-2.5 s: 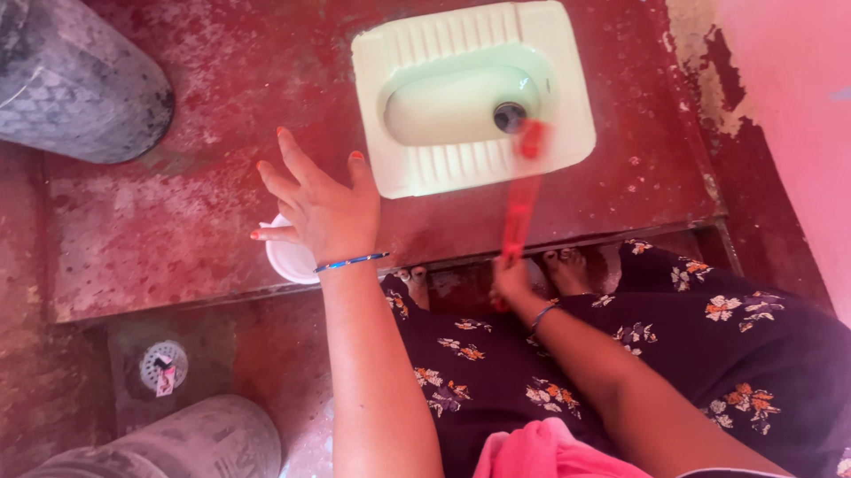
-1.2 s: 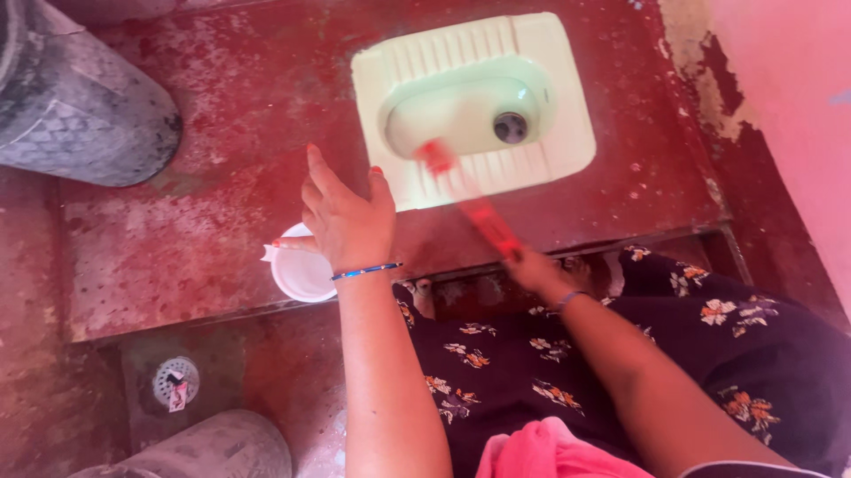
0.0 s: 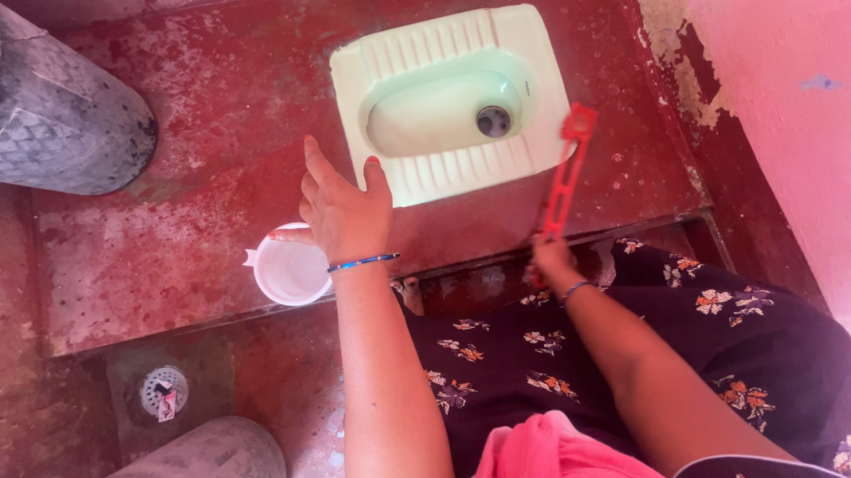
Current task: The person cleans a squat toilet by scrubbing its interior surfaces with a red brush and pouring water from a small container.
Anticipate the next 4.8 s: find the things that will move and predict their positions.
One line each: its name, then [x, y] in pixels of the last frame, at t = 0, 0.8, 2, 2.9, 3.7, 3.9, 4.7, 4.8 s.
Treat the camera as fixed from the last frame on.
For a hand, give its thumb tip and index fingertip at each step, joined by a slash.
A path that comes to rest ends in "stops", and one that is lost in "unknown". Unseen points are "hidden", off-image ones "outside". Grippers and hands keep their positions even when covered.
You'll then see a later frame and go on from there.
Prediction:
red long-handled toilet brush: [561, 194] [430, 194] [531, 63] [535, 73] [546, 69] [504, 76] [545, 64] [531, 58]
left hand: [376, 164]/[304, 137] [374, 171]/[304, 144] [384, 198]/[340, 175] [391, 196]/[349, 174] [383, 200]/[342, 180] [384, 197]/[341, 177] [373, 195]/[329, 179] [369, 193]/[327, 178]
right hand: [536, 236]/[538, 248] [454, 248]/[465, 249] [504, 125]/[536, 94] [519, 136]/[541, 98] [528, 132]/[543, 96] [492, 135]/[505, 97] [530, 113]/[546, 97] [515, 106]/[531, 90]

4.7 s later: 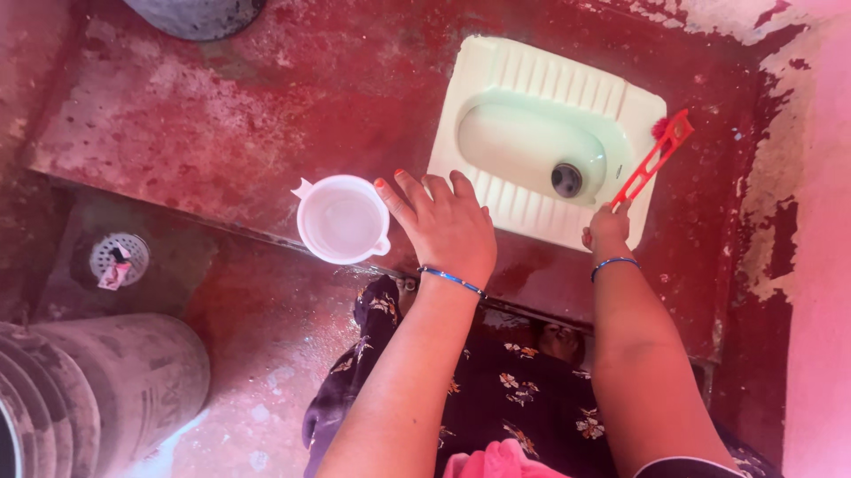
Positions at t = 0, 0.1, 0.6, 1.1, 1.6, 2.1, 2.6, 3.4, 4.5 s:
red long-handled toilet brush: [644, 170] [636, 159] [488, 123] [569, 151] [606, 138] [502, 128] [535, 148] [542, 105] [538, 152]
right hand: [607, 203]/[626, 197] [597, 189]/[617, 183] [496, 185]/[507, 161] [530, 187]/[552, 174] [570, 181]/[588, 163] [497, 188]/[508, 162] [512, 206]/[531, 183] [533, 165]/[549, 139] [519, 210]/[535, 189]

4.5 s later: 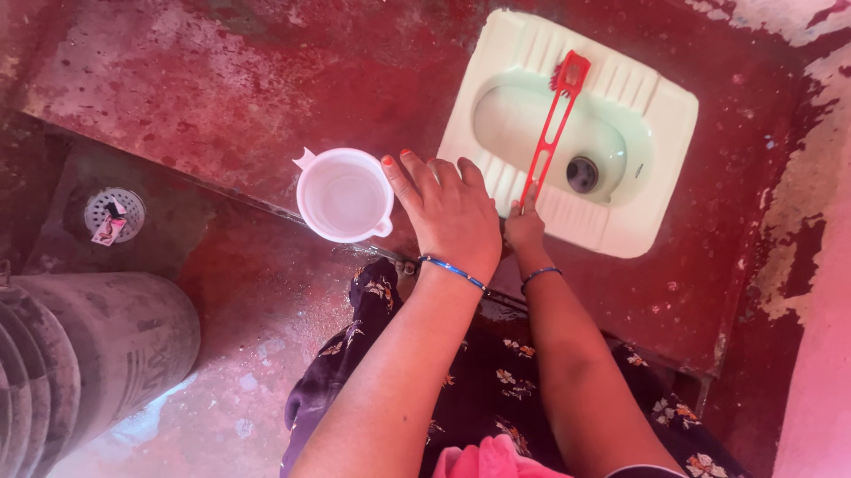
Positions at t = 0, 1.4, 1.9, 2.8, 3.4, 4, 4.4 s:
red long-handled toilet brush: [548, 141] [581, 140] [626, 163] [634, 135] [643, 160] [625, 249] [506, 226]
left hand: [484, 204]/[453, 160] [490, 203]/[468, 161] [494, 207]/[469, 161] [494, 208]/[469, 164] [492, 207]/[466, 160] [498, 210]/[470, 165] [502, 210]/[468, 169]
right hand: [521, 200]/[541, 180] [555, 210]/[573, 187] [581, 214]/[610, 197] [598, 195]/[621, 176] [605, 218]/[631, 199] [585, 298]/[617, 279] [484, 282]/[510, 260]

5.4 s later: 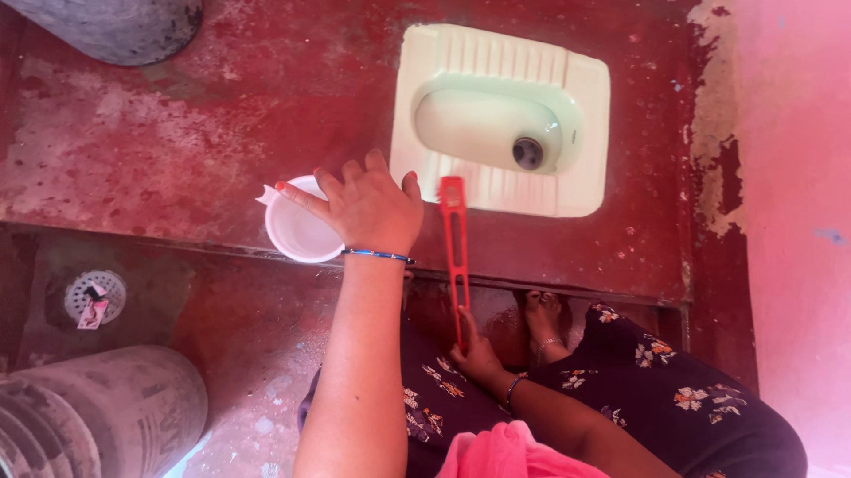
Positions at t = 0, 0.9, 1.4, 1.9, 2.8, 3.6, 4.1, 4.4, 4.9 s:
red long-handled toilet brush: [457, 263] [449, 265] [444, 194] [549, 235] [466, 252] [486, 270] [507, 222] [511, 262] [483, 253]
right hand: [458, 347]/[468, 305] [466, 334]/[463, 297] [447, 259]/[455, 224] [515, 287]/[537, 267] [471, 322]/[473, 293] [491, 335]/[494, 315] [500, 287]/[510, 264] [489, 327]/[500, 305] [479, 319]/[483, 302]

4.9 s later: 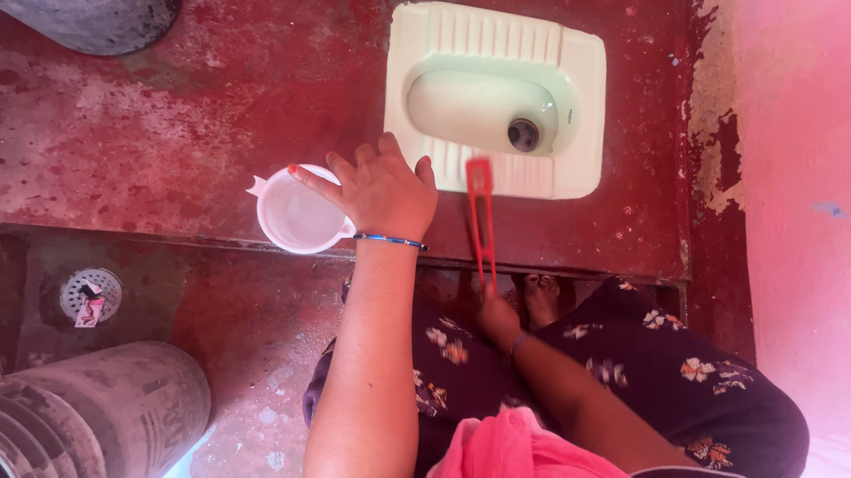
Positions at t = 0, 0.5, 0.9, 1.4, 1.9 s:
red long-handled toilet brush: [484, 236] [526, 215] [518, 232] [545, 249] [424, 206]
right hand: [483, 301]/[486, 284] [503, 280]/[517, 261] [499, 292]/[506, 279] [497, 304]/[517, 285] [438, 269]/[439, 253]

